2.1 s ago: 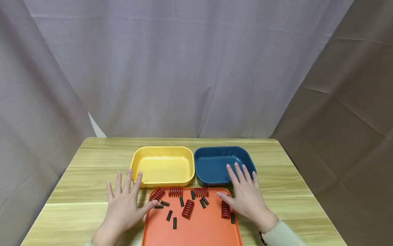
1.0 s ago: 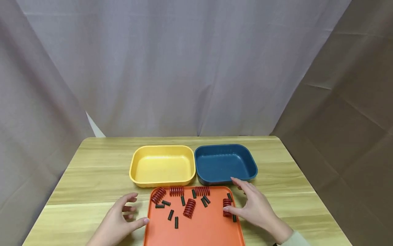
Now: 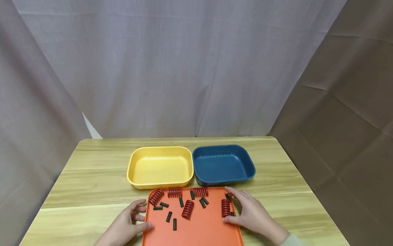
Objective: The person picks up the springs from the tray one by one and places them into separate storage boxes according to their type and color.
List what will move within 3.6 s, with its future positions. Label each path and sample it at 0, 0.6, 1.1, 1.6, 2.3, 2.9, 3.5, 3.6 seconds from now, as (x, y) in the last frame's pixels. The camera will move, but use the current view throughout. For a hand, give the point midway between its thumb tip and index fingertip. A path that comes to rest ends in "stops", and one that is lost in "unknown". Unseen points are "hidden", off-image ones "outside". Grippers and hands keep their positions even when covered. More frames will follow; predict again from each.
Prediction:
large red spring: (225, 208) (225, 208) (225, 208) (224, 208) (223, 176) (217, 165) (211, 165) (211, 165)
right hand: (230, 202) (229, 206) (228, 206) (226, 207) (227, 176) (221, 165) (215, 165) (215, 165)

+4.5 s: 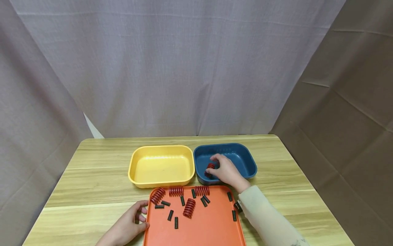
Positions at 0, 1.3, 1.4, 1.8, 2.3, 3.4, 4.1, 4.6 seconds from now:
large red spring: (210, 169) (219, 173) stops
large red spring: (189, 208) (189, 208) (189, 208) (189, 208) (189, 208) (192, 207) (210, 183) (215, 172)
right hand: (215, 164) (205, 191) (205, 193) (201, 201) (196, 205) (197, 207) (215, 184) (220, 171)

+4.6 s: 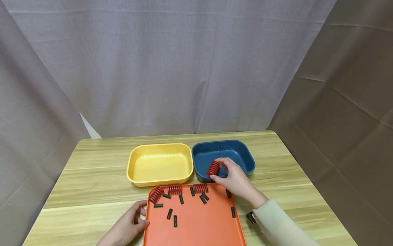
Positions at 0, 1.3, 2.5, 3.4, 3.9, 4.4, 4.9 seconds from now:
large red spring: (213, 169) (210, 163) (207, 168) (198, 165) stops
right hand: (219, 168) (216, 162) (215, 162) (227, 185) (231, 191) stops

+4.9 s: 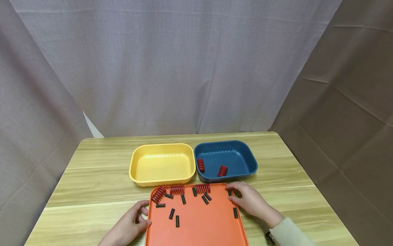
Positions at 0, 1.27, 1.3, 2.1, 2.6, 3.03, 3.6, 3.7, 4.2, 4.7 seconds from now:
small black spring: (230, 193) (204, 174) (203, 174) (187, 165) (184, 163) (181, 176) stops
right hand: (233, 192) (209, 173) (208, 172) (191, 163) (188, 161) (188, 161) (199, 164) (202, 167) (217, 177) (229, 188)

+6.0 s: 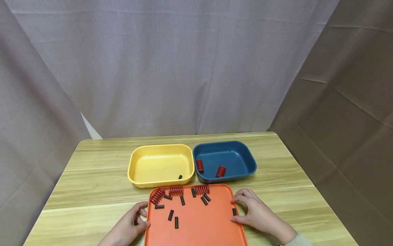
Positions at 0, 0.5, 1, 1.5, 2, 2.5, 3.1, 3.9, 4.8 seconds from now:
small black spring: (234, 212) (234, 211) (234, 205) (225, 194) (209, 182) (189, 169) (178, 166) (163, 179) (163, 179)
right hand: (237, 209) (238, 212) (238, 206) (231, 195) (214, 183) (195, 169) (182, 164) (180, 163) (191, 177)

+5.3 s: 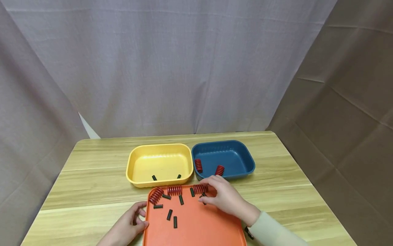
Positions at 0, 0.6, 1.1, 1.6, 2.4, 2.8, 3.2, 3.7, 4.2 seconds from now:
small black spring: hidden (206, 197) (206, 197) (209, 201) (209, 202) (207, 200) (202, 190) (193, 179) hidden
right hand: (205, 190) (210, 200) (209, 201) (213, 202) (213, 204) (211, 201) (205, 191) (197, 181) unknown

